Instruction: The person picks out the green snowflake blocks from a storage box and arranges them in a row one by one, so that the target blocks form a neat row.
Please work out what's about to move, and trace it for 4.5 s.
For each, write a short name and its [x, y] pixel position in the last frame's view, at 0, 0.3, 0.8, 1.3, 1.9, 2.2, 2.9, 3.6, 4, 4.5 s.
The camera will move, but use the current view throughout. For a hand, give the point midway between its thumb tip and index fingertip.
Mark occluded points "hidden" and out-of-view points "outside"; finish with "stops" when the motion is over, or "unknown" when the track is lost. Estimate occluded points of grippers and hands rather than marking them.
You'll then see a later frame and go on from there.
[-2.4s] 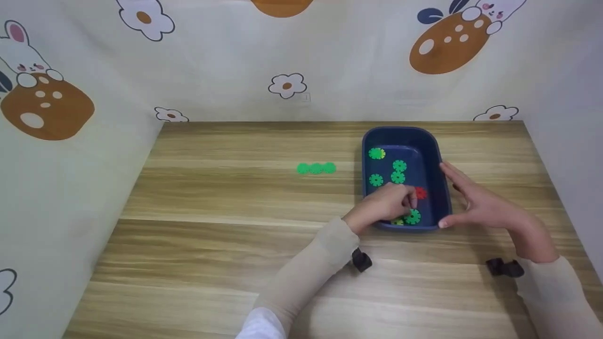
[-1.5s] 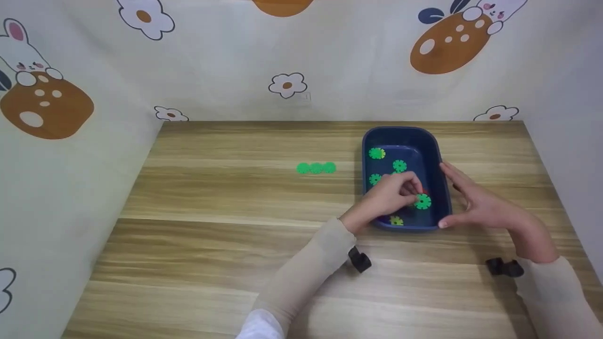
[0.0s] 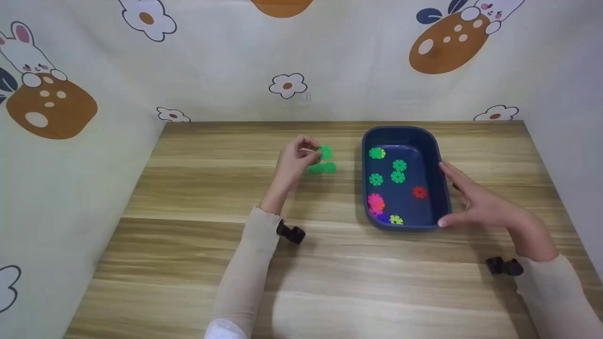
green snowflake block: [324, 153] [308, 153] [292, 158] [289, 162] [290, 166] stops
left hand: [316, 153] [300, 153] [284, 159] [280, 162] [278, 161] [275, 157] [297, 144] [338, 141] [361, 145] [388, 157]

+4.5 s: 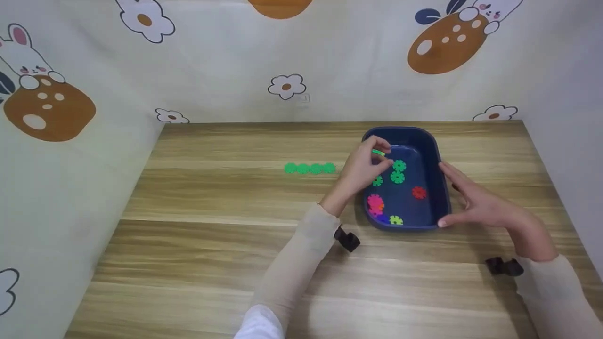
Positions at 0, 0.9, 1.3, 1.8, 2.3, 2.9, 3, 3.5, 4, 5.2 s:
green snowflake block: [398, 177] [400, 178] [401, 189] [405, 193] [413, 189] [413, 182] [412, 181] [397, 170] [365, 157] [299, 150]
left hand: [387, 157] [397, 179] [396, 189] [400, 191] [409, 188] [409, 181] [409, 179] [391, 169] [360, 155] [293, 149]

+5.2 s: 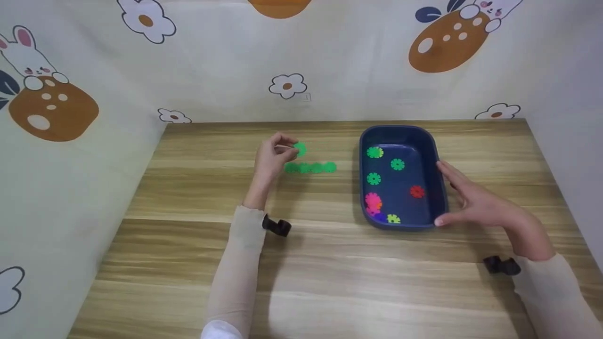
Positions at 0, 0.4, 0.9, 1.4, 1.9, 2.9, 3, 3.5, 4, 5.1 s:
green snowflake block: [300, 150] [288, 154] [281, 160] [279, 165] stops
green snowflake block: [398, 164] [398, 164] [398, 164] [398, 164] [398, 164] [398, 164] [398, 164] [398, 164] [398, 164] [400, 183]
left hand: [294, 148] [282, 153] [275, 158] [272, 163] [270, 162] [289, 141] [295, 139] [339, 142] [382, 151] [395, 180]

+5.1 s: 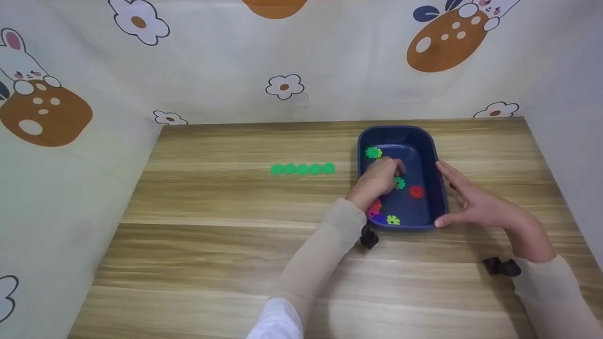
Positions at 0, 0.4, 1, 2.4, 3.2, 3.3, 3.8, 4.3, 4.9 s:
green snowflake block: [399, 184] [402, 186] [416, 169] [274, 151] [261, 167] [262, 167] stops
left hand: [394, 180] [396, 185] [410, 168] [268, 150] [254, 165] [254, 166] [255, 169] [254, 164] [286, 150]

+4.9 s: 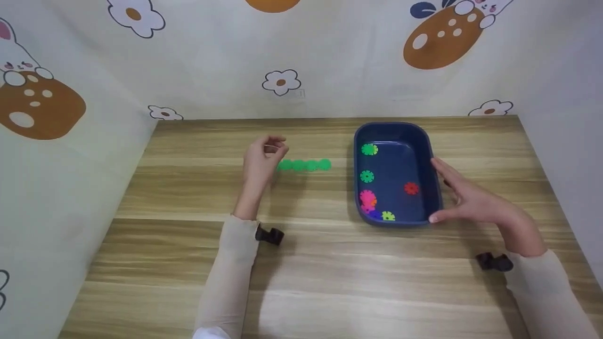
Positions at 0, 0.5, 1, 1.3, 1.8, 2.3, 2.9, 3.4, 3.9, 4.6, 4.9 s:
green snowflake block: [367, 176] [367, 176] hidden hidden hidden hidden [399, 196] [405, 185] [374, 162] [289, 141] [258, 147]
left hand: [282, 146] [338, 153] [389, 168] [390, 171] [389, 185] [383, 191] [401, 197] [402, 182] [369, 159] [282, 140] [251, 145]

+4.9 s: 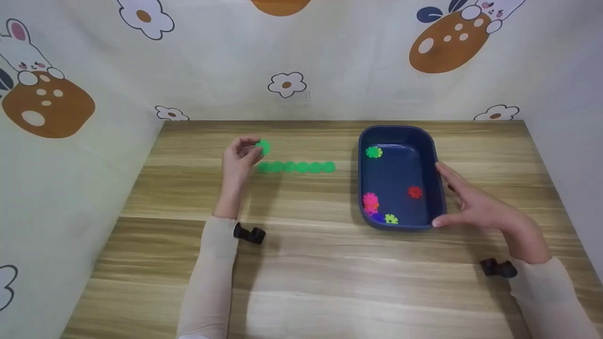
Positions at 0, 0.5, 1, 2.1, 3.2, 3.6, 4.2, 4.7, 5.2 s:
green snowflake block: [263, 148] [244, 158] [247, 163] [251, 169] stops
green snowflake block: [372, 153] [372, 153] [372, 153] [372, 153] [372, 153] [372, 153] [375, 152] [378, 152] [399, 179]
yellow snowflake block: [380, 153] [380, 153] [380, 153] [380, 153] [380, 153] [380, 153] [380, 153] [384, 151] [403, 170]
left hand: [256, 146] [237, 157] [240, 163] [235, 150] [315, 135] [363, 141] [382, 145] [386, 157] [391, 179]

